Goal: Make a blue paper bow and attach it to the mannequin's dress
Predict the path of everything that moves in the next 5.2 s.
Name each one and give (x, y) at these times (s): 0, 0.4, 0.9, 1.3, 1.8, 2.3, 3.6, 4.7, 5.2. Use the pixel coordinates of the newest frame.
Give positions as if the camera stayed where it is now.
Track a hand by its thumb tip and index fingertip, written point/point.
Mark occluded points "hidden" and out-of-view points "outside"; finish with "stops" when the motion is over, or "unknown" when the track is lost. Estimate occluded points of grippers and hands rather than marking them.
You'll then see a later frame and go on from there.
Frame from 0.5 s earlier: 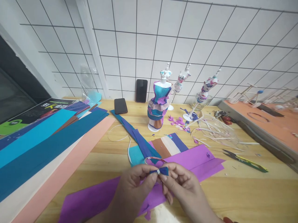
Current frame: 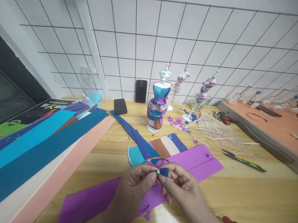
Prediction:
small blue paper bow: (160, 172) (160, 176) (158, 178) (157, 172) (155, 172) (155, 171) (158, 176) (155, 170) (154, 165)
thin roll of double-sided tape: (157, 167) (159, 168) (160, 167) (161, 164) (159, 162) (159, 163) (164, 154) (157, 164) (157, 163)
left hand: (159, 174)/(162, 175) (160, 180)/(159, 178) (160, 176)/(159, 180) (157, 171)/(157, 176) (155, 169)/(156, 172) (155, 168)/(155, 171) (158, 171)/(155, 174) (156, 166)/(153, 169) (154, 163)/(151, 169)
right hand: (158, 176)/(158, 176) (160, 177)/(158, 179) (159, 180)/(155, 176) (161, 174)/(153, 165) (158, 177)/(152, 160) (157, 178)/(152, 164) (164, 173)/(158, 171) (155, 181)/(156, 160) (159, 180)/(153, 170)

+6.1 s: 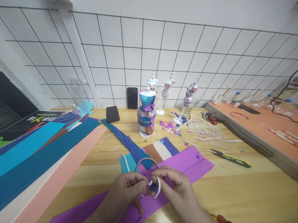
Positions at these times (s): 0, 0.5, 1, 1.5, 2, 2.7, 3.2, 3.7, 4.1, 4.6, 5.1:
small blue paper bow: (151, 186) (150, 186) (147, 181) (145, 178) (140, 171) (133, 168) (137, 169) (141, 172) stops
thin roll of double-sided tape: (148, 172) (147, 172) (147, 170) (147, 170) (146, 168) (144, 171) (142, 173) (145, 176) (146, 177) (145, 178) (143, 177)
short dark blue paper strip: (135, 152) (135, 152) (135, 152) (135, 152) (135, 152) (135, 152) (126, 152) (102, 174) stops
left hand: (151, 181)/(151, 186) (151, 182)/(150, 187) (151, 181)/(150, 181) (146, 177)/(145, 174) (140, 169)/(139, 168) (137, 167)/(136, 167) (138, 169)/(138, 170) (141, 172)/(141, 172) stops
right hand: (154, 177)/(151, 180) (154, 169)/(154, 173) (156, 167)/(155, 171) (154, 170)/(154, 174) (150, 178)/(150, 186) (150, 192)/(142, 197) (151, 181)/(144, 177) (143, 192)/(139, 197) (144, 194)/(141, 201) (142, 195)/(139, 205) (146, 186)/(146, 182)

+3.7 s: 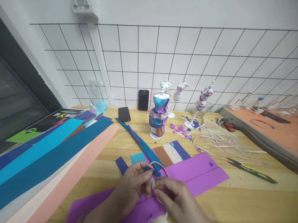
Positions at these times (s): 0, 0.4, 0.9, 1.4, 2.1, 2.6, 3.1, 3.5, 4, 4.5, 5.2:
small blue paper bow: (153, 170) (153, 170) (153, 170) (153, 171) (157, 174) (157, 176) (158, 175) (158, 176) (157, 179) (157, 175) (156, 176)
left hand: (153, 170)/(153, 170) (153, 169)/(153, 170) (153, 169)/(151, 170) (153, 170)/(151, 169) (157, 177)/(157, 173) (156, 177)/(153, 173) (160, 182)/(160, 187) (161, 182)/(157, 188) (160, 182)/(158, 188) (160, 182)/(156, 187) (160, 180)/(157, 188)
right hand: (154, 190)/(150, 194) (155, 192)/(153, 199) (154, 193)/(150, 202) (158, 185)/(157, 181) (161, 176)/(160, 183) (162, 175)/(162, 186) (162, 173)/(164, 186) (162, 175)/(162, 186) (162, 176)/(162, 189) (162, 177)/(160, 181) (166, 186)/(160, 180)

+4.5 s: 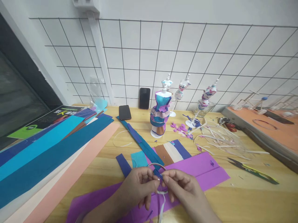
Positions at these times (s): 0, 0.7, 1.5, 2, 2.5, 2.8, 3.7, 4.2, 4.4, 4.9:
left hand: (160, 181)/(156, 185) (161, 178)/(157, 186) (161, 177)/(157, 187) (162, 180)/(157, 185) (163, 182)/(161, 184) (160, 173)/(157, 184) (160, 177)/(161, 184) (162, 182)/(161, 178) (162, 182)/(160, 171) (162, 181)/(160, 176)
right hand: (163, 175)/(160, 180) (166, 185)/(161, 179) (169, 187)/(161, 177) (167, 187)/(159, 179) (168, 186)/(160, 176) (168, 187)/(159, 178) (165, 178)/(160, 169) (163, 178)/(158, 179) (162, 177)/(160, 178) (161, 179)/(159, 180)

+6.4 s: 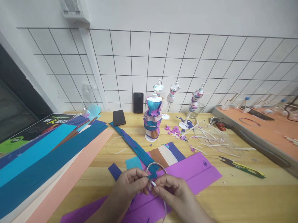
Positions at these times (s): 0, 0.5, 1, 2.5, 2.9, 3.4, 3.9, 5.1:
small blue paper bow: (152, 177) (153, 180) (153, 178) (156, 186) (158, 190) (159, 190) (157, 188) (143, 168)
thin roll of double-sided tape: (156, 177) (162, 182) (162, 184) (159, 186) (159, 188) (159, 187) (159, 187) (166, 178)
yellow and black thread snips: (242, 167) (242, 167) (241, 167) (177, 193) (175, 194) (175, 193) (173, 196) (179, 204)
short dark blue paper strip: (115, 172) (115, 175) (108, 187) (108, 188) (108, 188) (108, 188) (108, 188) (147, 171)
left hand: (149, 178)/(148, 180) (153, 181)/(149, 184) (154, 181)/(148, 181) (155, 185)/(151, 184) (156, 188)/(154, 189) (156, 187)/(154, 190) (156, 185)/(152, 187) (146, 171)/(141, 167)
right hand: (152, 186)/(150, 190) (161, 177)/(156, 171) (247, 175)/(234, 169) (175, 196)/(180, 206) (172, 194)/(178, 207) (172, 194)/(183, 209) (173, 197)/(175, 207) (186, 200)/(176, 202)

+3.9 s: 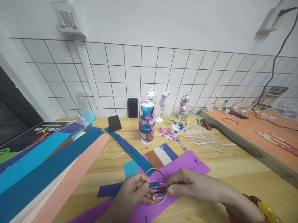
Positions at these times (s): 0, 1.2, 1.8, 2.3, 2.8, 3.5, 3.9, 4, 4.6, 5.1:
small blue paper bow: (154, 185) (141, 168) (147, 173) (150, 177) (154, 181) (147, 172) (143, 168) (144, 171) (151, 180) (151, 182)
thin roll of double-sided tape: (156, 183) (162, 176) (221, 175) (258, 174) stops
yellow and black thread snips: (169, 190) (174, 198) (226, 185) (255, 178) (256, 183) stops
short dark blue paper strip: (110, 190) (144, 172) (182, 166) (203, 162) (199, 158) (183, 153) (165, 174) (160, 180) (170, 172) (170, 172)
left hand: (153, 181)/(150, 185) (144, 170)/(139, 168) (146, 173)/(144, 174) unknown
right hand: (168, 191)/(171, 200) (180, 194)/(172, 197) unknown

